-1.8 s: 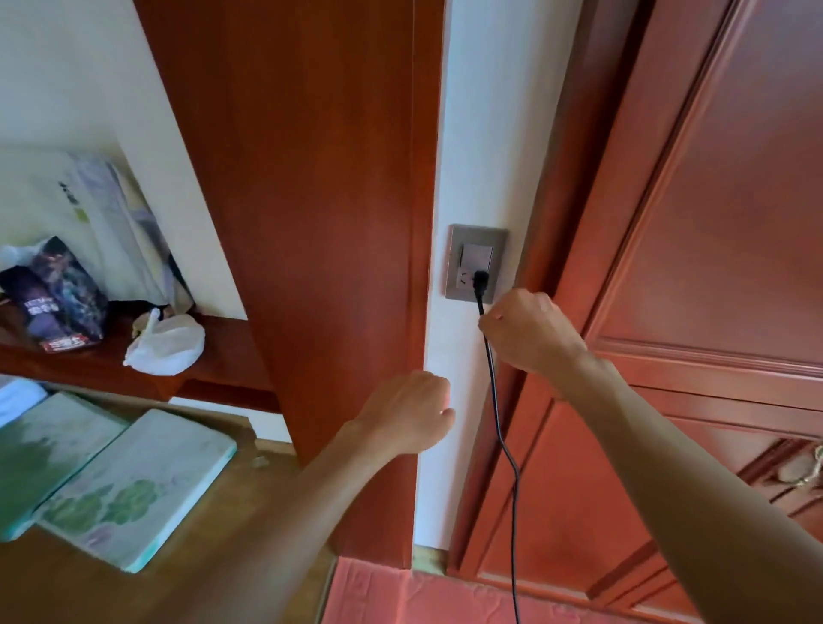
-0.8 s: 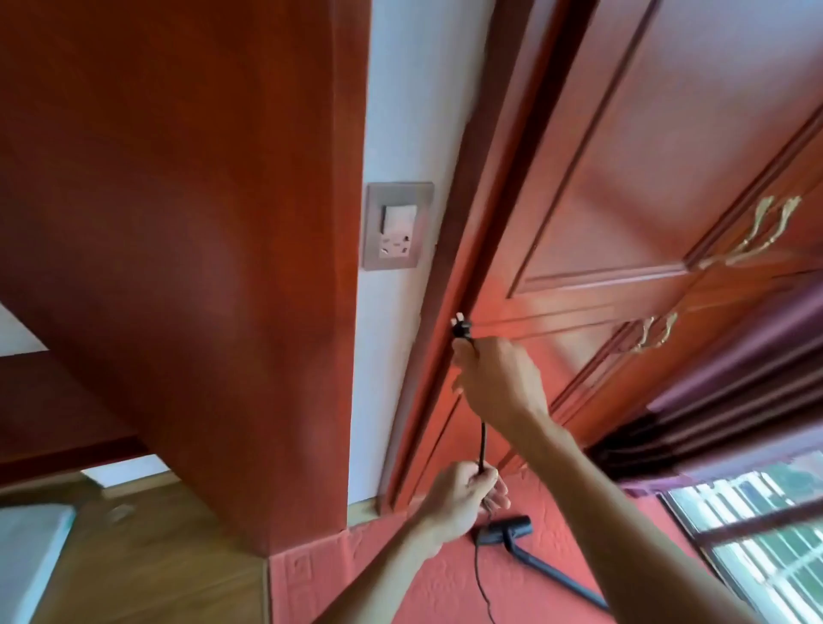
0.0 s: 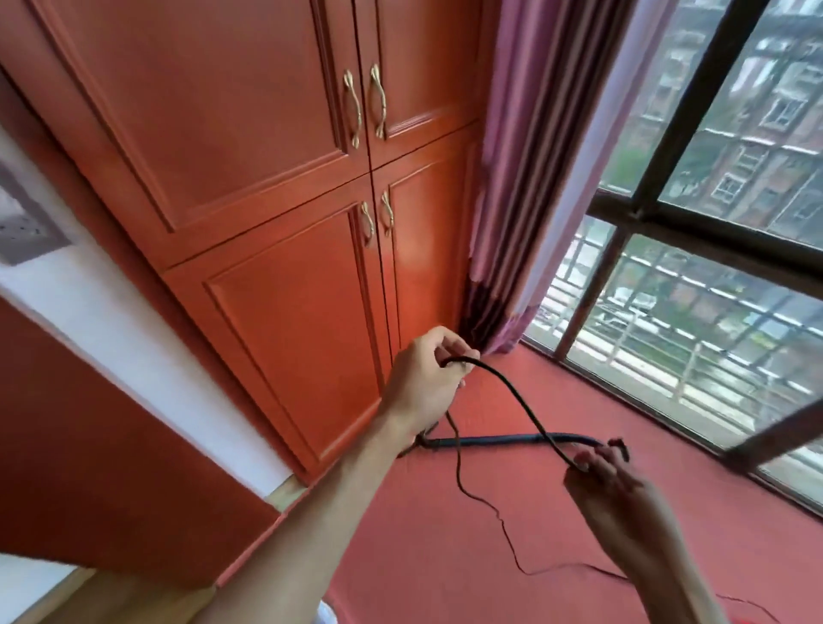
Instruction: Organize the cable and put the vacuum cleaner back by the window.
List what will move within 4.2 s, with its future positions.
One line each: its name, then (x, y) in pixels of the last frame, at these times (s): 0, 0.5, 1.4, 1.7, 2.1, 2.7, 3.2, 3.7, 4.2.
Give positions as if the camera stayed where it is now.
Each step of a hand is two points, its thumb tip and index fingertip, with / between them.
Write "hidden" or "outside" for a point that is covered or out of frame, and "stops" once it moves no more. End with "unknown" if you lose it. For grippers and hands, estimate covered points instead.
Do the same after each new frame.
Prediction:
black power cord with plug: (508, 386) (516, 398) (578, 468) (621, 484) (623, 509) (639, 430) (680, 485) (775, 486) (756, 503)
left hand: (471, 357)/(468, 358) (498, 371)/(495, 366) (557, 405)/(588, 438) (599, 395)/(601, 401) (620, 422)/(622, 418) (598, 389)/(638, 393) (657, 458)/(666, 457) (796, 444)/(818, 467) (762, 438)/(779, 431)
right hand: (583, 446)/(595, 447) (586, 439)/(585, 432) (637, 425)/(626, 439) (718, 479)/(683, 477) (712, 585)/(700, 579) (732, 434)/(727, 447) (801, 454)/(793, 470) outside (820, 536)/(811, 525)

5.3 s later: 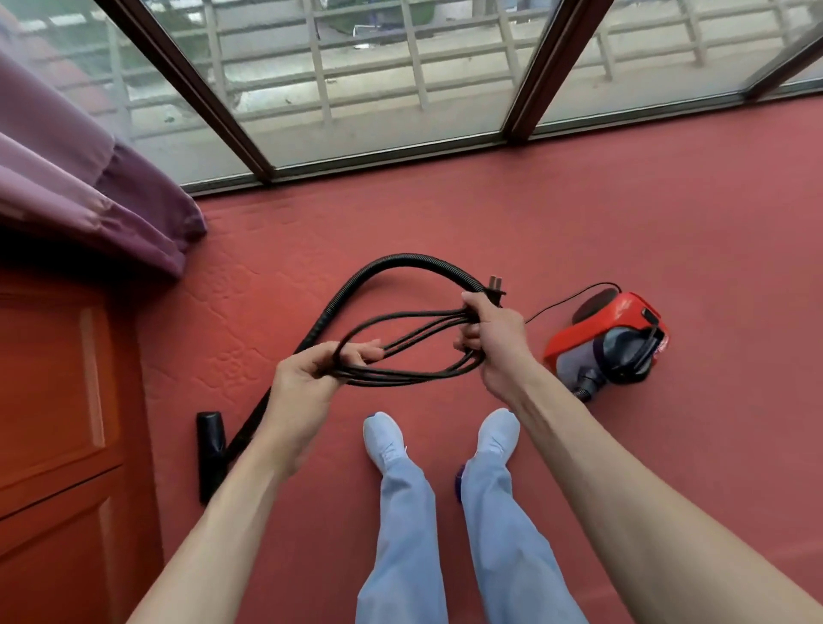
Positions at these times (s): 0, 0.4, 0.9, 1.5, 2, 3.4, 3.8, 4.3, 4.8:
black power cord with plug: (409, 350) (462, 387) (556, 369) (496, 350) (438, 323) (513, 301) (530, 280) (589, 224) (693, 213)
left hand: (356, 367)/(369, 365) (434, 368)/(449, 362) (534, 300)/(563, 299) (466, 323)/(467, 318) (425, 288)/(425, 300) (514, 299)/(515, 299) (468, 309)/(463, 305) (598, 275)/(593, 239) (689, 236)/(694, 245)
right hand: (461, 296)/(468, 310) (501, 355)/(504, 365) (583, 399)/(566, 363) (521, 368)/(519, 365) (526, 313)/(519, 317) (511, 299)/(508, 296) (536, 266)/(540, 271) (602, 219)/(590, 225) (722, 171)/(689, 179)

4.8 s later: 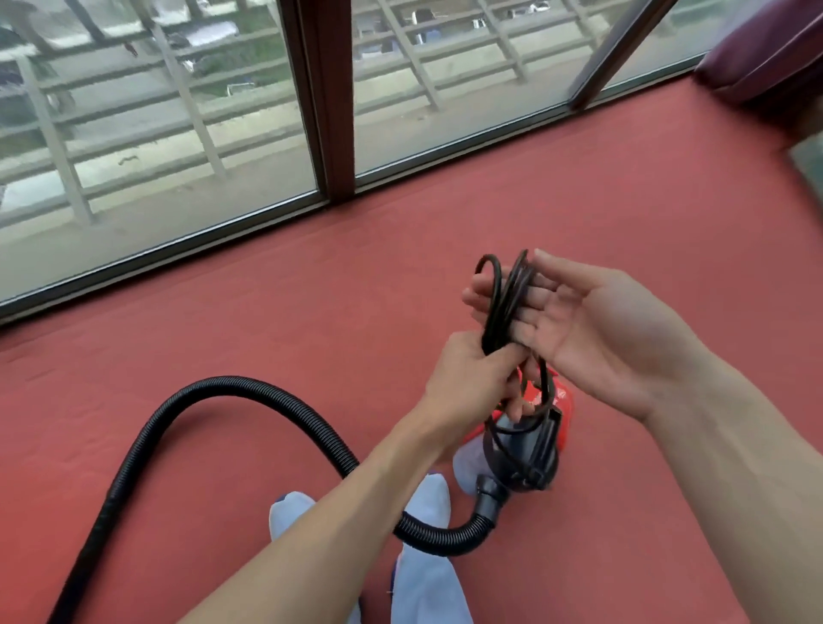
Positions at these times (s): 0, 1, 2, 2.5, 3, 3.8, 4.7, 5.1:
black power cord with plug: (508, 328) (520, 380) (592, 512) (587, 505) (595, 560) (586, 470) (624, 610) (590, 601)
red and black vacuum cleaner: (517, 444) (517, 444) (517, 444) (517, 444) (506, 424) (492, 412) (522, 521) (493, 520)
black vacuum hose with wand and nozzle: (161, 418) (161, 418) (161, 418) (161, 418) (161, 418) (161, 418) (161, 418) (261, 419)
left hand: (519, 354)/(525, 381) (556, 343)/(558, 386) (579, 526)/(566, 519) (606, 501)/(590, 523) (559, 527)/(570, 509) (526, 452)/(548, 445) (586, 583)/(594, 590) (543, 588)/(550, 595)
right hand: (527, 258)/(482, 277) (581, 379)/(582, 363) (636, 489)/(576, 497) (599, 475)/(621, 475) (615, 511)/(608, 522) (561, 439)/(563, 444) (393, 511)/(341, 540) (401, 577)/(376, 573)

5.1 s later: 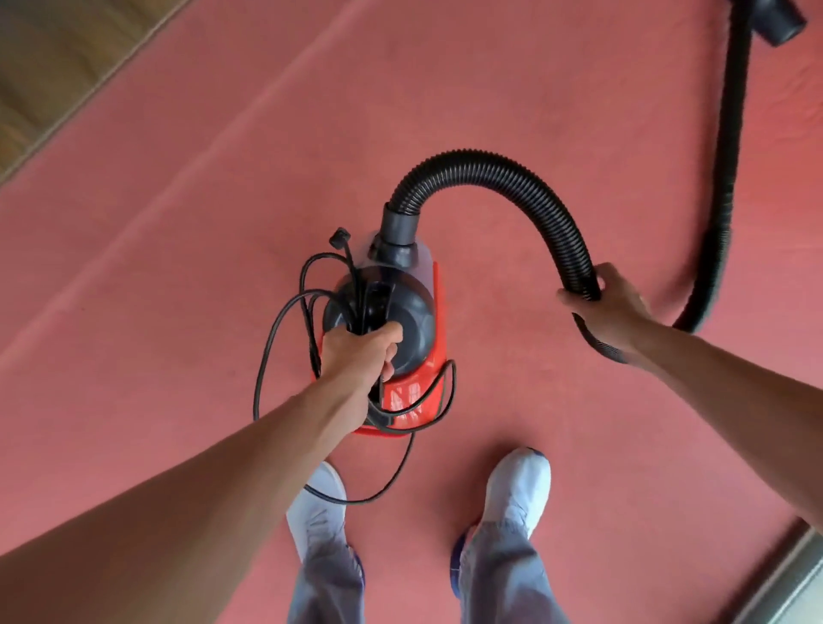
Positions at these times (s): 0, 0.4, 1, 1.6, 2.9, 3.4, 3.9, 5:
black power cord with plug: (334, 347) (396, 355) (324, 341) (247, 354) (171, 329) (53, 387) hidden hidden
red and black vacuum cleaner: (386, 337) (426, 334) (415, 347) (341, 321) (304, 306) (250, 340) hidden hidden
black vacuum hose with wand and nozzle: (649, 341) (538, 371) (503, 478) (495, 391) (386, 34) outside outside hidden
left hand: (395, 338)/(391, 337) (468, 318)/(459, 331) (416, 245)/(427, 296) (273, 231)/(327, 291) (371, 241)/(335, 223) (218, 278)/(187, 317) unknown
right hand: (557, 289)/(578, 281) (489, 211)/(496, 267) (567, 439)/(508, 394) (464, 469)/(479, 422) (467, 328)/(463, 280) (401, 284)/(440, 234) unknown

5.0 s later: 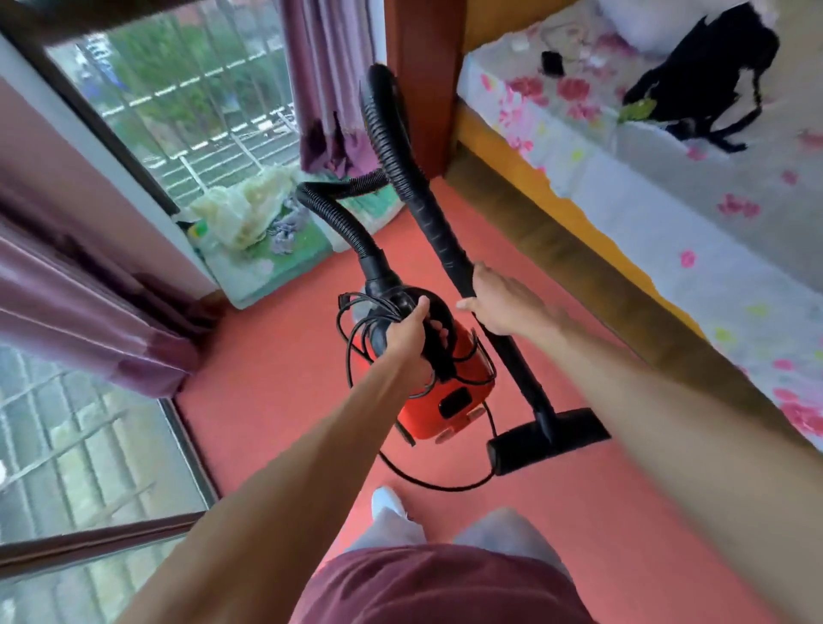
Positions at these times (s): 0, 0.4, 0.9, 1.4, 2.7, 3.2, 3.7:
black power cord with plug: (383, 341) (326, 265) (317, 184) (248, 148) (246, 162) (255, 200) (251, 203)
red and black vacuum cleaner: (422, 360) (365, 285) (358, 183) (271, 144) (245, 153) (261, 190) (261, 192)
black vacuum hose with wand and nozzle: (396, 154) (290, 91) (212, 60) (165, 54) (188, 147) (202, 181) (196, 159)
left hand: (432, 302)/(433, 319) (359, 227)/(364, 236) (323, 143)/(332, 142) (272, 122)/(266, 113) (258, 149)/(250, 144) (255, 185)/(259, 184) (242, 188)/(258, 194)
right hand: (457, 302)/(475, 279) (395, 215)/(403, 193) (353, 129)/(343, 112) (278, 109)/(279, 94) (264, 133)/(257, 133) (267, 177)/(265, 175) (263, 173)/(268, 174)

